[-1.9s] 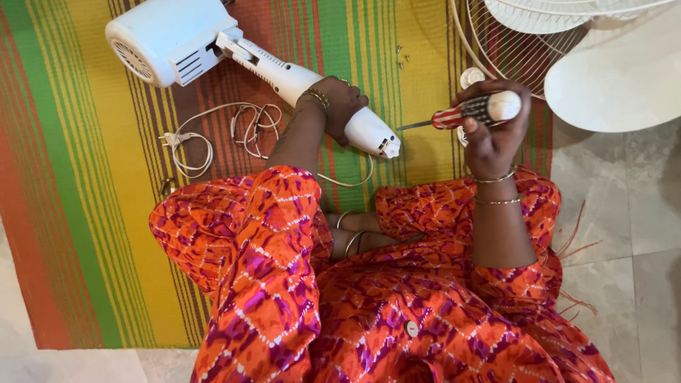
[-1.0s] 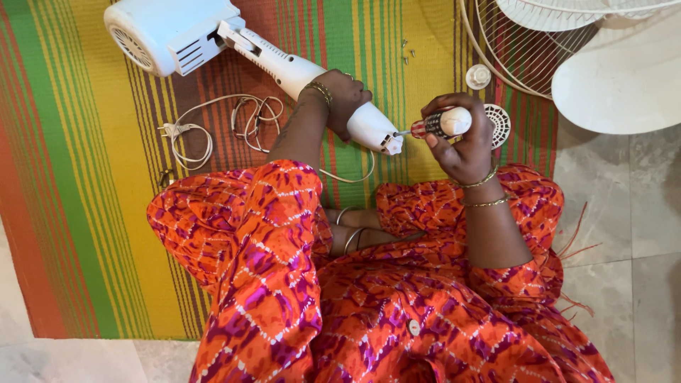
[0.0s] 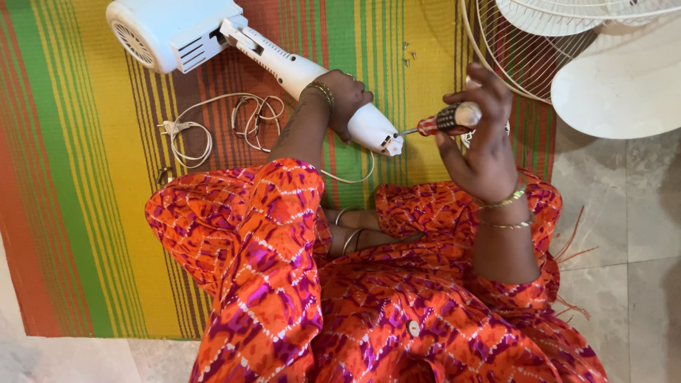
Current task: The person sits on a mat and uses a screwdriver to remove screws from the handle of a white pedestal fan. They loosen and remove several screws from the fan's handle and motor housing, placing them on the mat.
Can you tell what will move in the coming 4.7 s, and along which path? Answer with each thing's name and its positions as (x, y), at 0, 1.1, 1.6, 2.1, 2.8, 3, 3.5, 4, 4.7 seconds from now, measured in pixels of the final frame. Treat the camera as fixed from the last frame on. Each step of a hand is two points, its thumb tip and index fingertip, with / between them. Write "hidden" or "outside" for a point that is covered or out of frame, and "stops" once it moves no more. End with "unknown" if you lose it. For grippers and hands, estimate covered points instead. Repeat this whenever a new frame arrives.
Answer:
flag-pattern screwdriver: (438, 123) (423, 125) (425, 131) (430, 127) (430, 127) (428, 125) (436, 127) (435, 124) (434, 130)
right hand: (427, 132)/(456, 90) (410, 138)/(419, 100) (420, 152)/(421, 117) (421, 141)/(437, 110) (433, 148)/(463, 96) (421, 131)/(438, 92) (420, 139)/(448, 98) (432, 137)/(471, 80) (431, 141)/(463, 102)

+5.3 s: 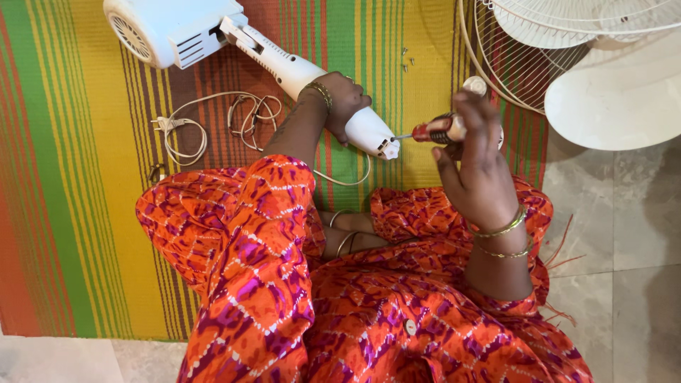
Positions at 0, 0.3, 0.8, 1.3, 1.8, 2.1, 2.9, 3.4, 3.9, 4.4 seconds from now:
flag-pattern screwdriver: (431, 132) (434, 135) (451, 83) (429, 98) (426, 95) (460, 103) (453, 105) (448, 104) (442, 94) (421, 93)
white fan motor and handle: (262, 55) (263, 55) (265, 57) (273, 91) (281, 63) (273, 18) (281, 23) stops
left hand: (341, 146)/(358, 108) (341, 146)/(358, 108) (341, 149)/(359, 110) (338, 164)/(357, 129) (359, 140)/(371, 100) (381, 97)/(379, 62) (387, 118)/(380, 66) (385, 106)/(380, 67) (383, 101)/(382, 66) (383, 95)/(380, 68)
right hand: (435, 142)/(457, 101) (422, 151)/(475, 92) (490, 94)/(516, 87) (442, 113)/(453, 115) (451, 104)/(468, 94) (480, 110)/(501, 99) (463, 107)/(477, 96) (451, 104)/(463, 92) (432, 92)/(449, 80) (420, 114)/(413, 97)

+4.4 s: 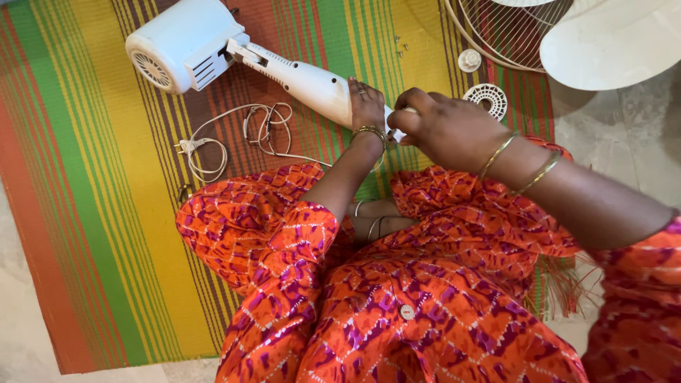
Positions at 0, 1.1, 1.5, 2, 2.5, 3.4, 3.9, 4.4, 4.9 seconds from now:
flag-pattern screwdriver: (403, 119) (433, 107) (441, 103) (439, 104) (430, 124) (428, 107) (413, 115) stops
left hand: (376, 110)/(368, 85) (380, 113)/(373, 87) (379, 123)/(374, 85) (381, 133)/(371, 93) (384, 143)/(372, 95) (382, 139)/(371, 95) (383, 132)/(372, 91) (384, 143)/(371, 95) (386, 142)/(371, 92)
right hand: (407, 139)/(397, 124) (441, 102)/(434, 80) (440, 115)/(463, 74) (426, 101)/(455, 66) (411, 130)/(442, 81) (410, 113)/(436, 84) (402, 128)/(416, 88) (418, 128)/(417, 98) (427, 135)/(401, 104)

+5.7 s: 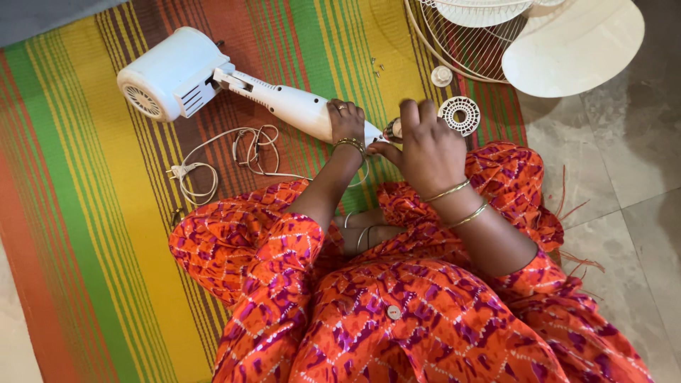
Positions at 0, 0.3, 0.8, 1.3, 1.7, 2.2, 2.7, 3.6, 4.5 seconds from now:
flag-pattern screwdriver: (393, 131) (408, 138) (371, 101) (406, 124) (409, 130) (406, 128) (398, 125) stops
left hand: (357, 131)/(351, 106) (356, 124)/(352, 100) (359, 141)/(351, 104) (362, 138)/(349, 102) (364, 134)/(351, 98) (360, 136)/(353, 101) (371, 153)/(352, 101) (370, 147)/(352, 101) (368, 145)/(354, 103)
right hand: (376, 145)/(410, 119) (401, 144)/(419, 124) (385, 157)/(380, 161) (416, 135)/(438, 119) (410, 133)/(424, 114) (404, 132)/(418, 113) (399, 130)/(403, 110) (403, 133)/(408, 112) (390, 136)/(404, 110)

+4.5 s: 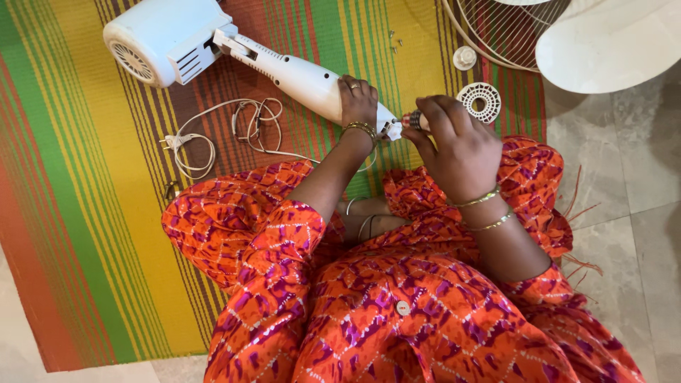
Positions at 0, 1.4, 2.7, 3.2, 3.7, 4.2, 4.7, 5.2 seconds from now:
flag-pattern screwdriver: (412, 121) (404, 119) (413, 120) (409, 118) (422, 121) (412, 123) (413, 118) (418, 109)
right hand: (402, 130)/(421, 103) (394, 127)/(405, 102) (417, 130)/(420, 96) (409, 130)/(421, 104) (399, 130)/(439, 108) (415, 133)/(417, 105) (431, 133)/(403, 125) (403, 118)/(426, 85)

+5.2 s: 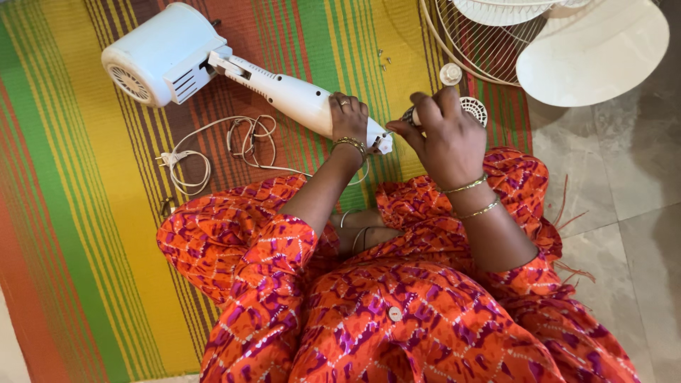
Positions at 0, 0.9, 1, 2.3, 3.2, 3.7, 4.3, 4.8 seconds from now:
flag-pattern screwdriver: (409, 119) (409, 124) (407, 127) (410, 123) (406, 130) (412, 130) (460, 95) (436, 89)
white fan motor and handle: (253, 79) (261, 80) (262, 82) (255, 83) (255, 82) (257, 82) (262, 81) (265, 100)
left hand: (371, 155)/(353, 104) (376, 165)/(365, 120) (379, 164)/(366, 119) (378, 163)/(369, 120) (378, 161)/(369, 123) (378, 162)/(369, 124) (384, 160)/(377, 122) (378, 161)/(376, 126)
right hand: (394, 128)/(415, 96) (420, 127)/(427, 90) (413, 131)/(418, 98) (414, 129)/(412, 95) (397, 133)/(423, 123) (402, 126)/(436, 119) (531, 84)/(517, 95) (494, 84)/(482, 97)

